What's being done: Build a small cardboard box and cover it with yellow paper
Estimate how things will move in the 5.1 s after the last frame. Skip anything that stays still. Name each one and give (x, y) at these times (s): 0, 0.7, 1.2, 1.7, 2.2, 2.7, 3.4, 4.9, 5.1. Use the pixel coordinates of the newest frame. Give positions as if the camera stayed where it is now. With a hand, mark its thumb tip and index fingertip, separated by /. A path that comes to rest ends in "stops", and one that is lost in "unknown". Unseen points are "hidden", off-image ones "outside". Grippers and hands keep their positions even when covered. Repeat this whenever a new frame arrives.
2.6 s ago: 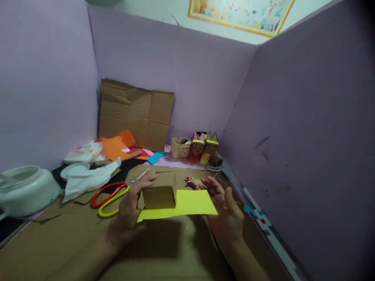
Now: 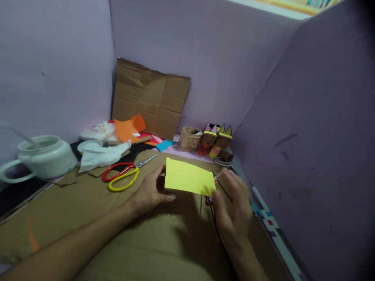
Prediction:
small cardboard box with yellow paper: (185, 178) (183, 185) (184, 185) (185, 184) (184, 183) (184, 184) (185, 175) (192, 183) (192, 184)
left hand: (178, 198)/(176, 166) (183, 211)/(183, 182) (181, 204)/(178, 179) (177, 201)/(178, 180) (171, 197)/(176, 177) (174, 197)/(177, 178) (181, 196)/(175, 167) (181, 185)/(182, 178) (175, 176)/(181, 177)
right hand: (213, 190)/(221, 172) (180, 205)/(171, 193) (181, 199)/(178, 196) (182, 200)/(178, 197) (184, 198)/(179, 197) (183, 198)/(179, 199) (205, 193)/(207, 191) (191, 186)/(196, 175) (192, 184)/(197, 174)

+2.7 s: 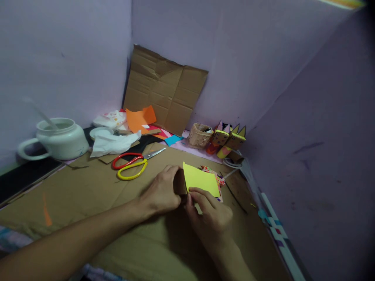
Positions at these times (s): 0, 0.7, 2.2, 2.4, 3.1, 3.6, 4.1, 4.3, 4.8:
small cardboard box with yellow paper: (193, 180) (196, 171) (202, 181) (202, 181) (203, 177) (220, 187) (200, 208) (192, 208) (190, 191)
left hand: (181, 193)/(186, 174) (190, 192)/(186, 163) (192, 181)/(191, 174) (186, 171)/(190, 173) (191, 183)/(185, 164) (189, 185)/(179, 153) (181, 193)/(182, 157) (182, 193)/(188, 162) (184, 200)/(188, 172)
right hand: (192, 195)/(188, 195) (218, 192)/(220, 191) (201, 183)/(205, 173) (202, 182)/(206, 173) (211, 183)/(206, 170) (201, 192)/(211, 176) (201, 201)/(219, 188) (203, 201)/(210, 186) (197, 208)/(209, 176)

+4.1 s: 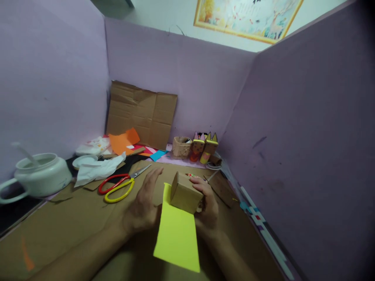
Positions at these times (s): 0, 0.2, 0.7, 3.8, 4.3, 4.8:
small cardboard box with yellow paper: (182, 209) (175, 211) (173, 198) (162, 201) (172, 196) (181, 192)
left hand: (167, 202)/(162, 169) (167, 202)/(166, 172) (170, 207)/(171, 182) unknown
right hand: (183, 204)/(193, 188) (186, 204)/(186, 188) (181, 211)/(187, 181) (189, 195)/(191, 199) unknown

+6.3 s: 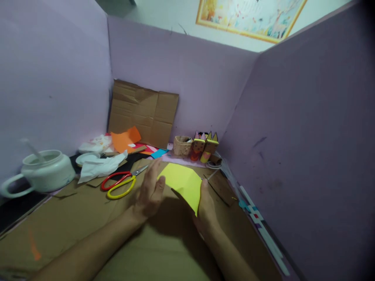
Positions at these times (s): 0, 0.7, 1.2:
small cardboard box with yellow paper: (184, 184) (178, 185) (200, 176)
left hand: (163, 178)/(162, 160) (176, 190)/(176, 184) (137, 182)/(140, 174)

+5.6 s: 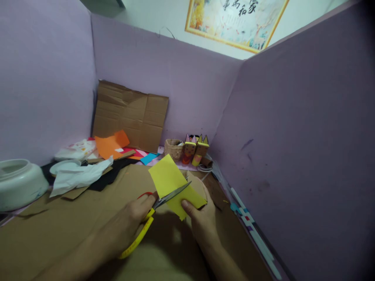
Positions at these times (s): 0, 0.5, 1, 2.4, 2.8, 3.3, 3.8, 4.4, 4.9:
small cardboard box with yellow paper: (182, 191) (184, 194) (187, 197) (161, 212) (158, 208) (164, 221) (165, 205) (194, 184) (190, 187)
scissors with red and yellow handles: hidden (152, 213) (133, 191) (116, 192) (116, 192) (116, 192) (116, 192) (125, 186) (122, 187)
right hand: (182, 200)/(195, 177) (182, 199)/(194, 177) (189, 196)/(183, 183) (173, 206)/(173, 191) (165, 215)/(168, 193) (165, 226)/(174, 203) (167, 220)/(177, 190) (196, 186)/(189, 182) (199, 186)/(191, 180)

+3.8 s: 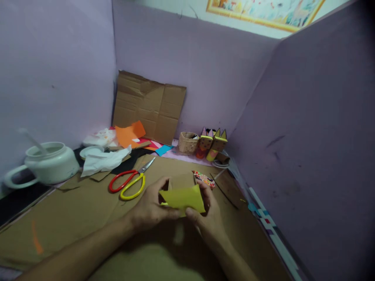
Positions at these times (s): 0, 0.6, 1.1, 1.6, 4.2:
small cardboard box with yellow paper: (182, 195) (211, 178) (208, 180) (215, 179) (197, 186)
scissors with red and yellow handles: (135, 178) (142, 173) (140, 174) (155, 184) (167, 197)
left hand: (184, 214)/(182, 185) (144, 179)/(141, 175) (142, 175)/(139, 170) (161, 183)/(166, 175) (162, 200)/(178, 188)
right hand: (184, 210)/(194, 182) (214, 180)/(206, 175) (218, 181)/(209, 174) (220, 181)/(217, 173) (200, 190)/(210, 177)

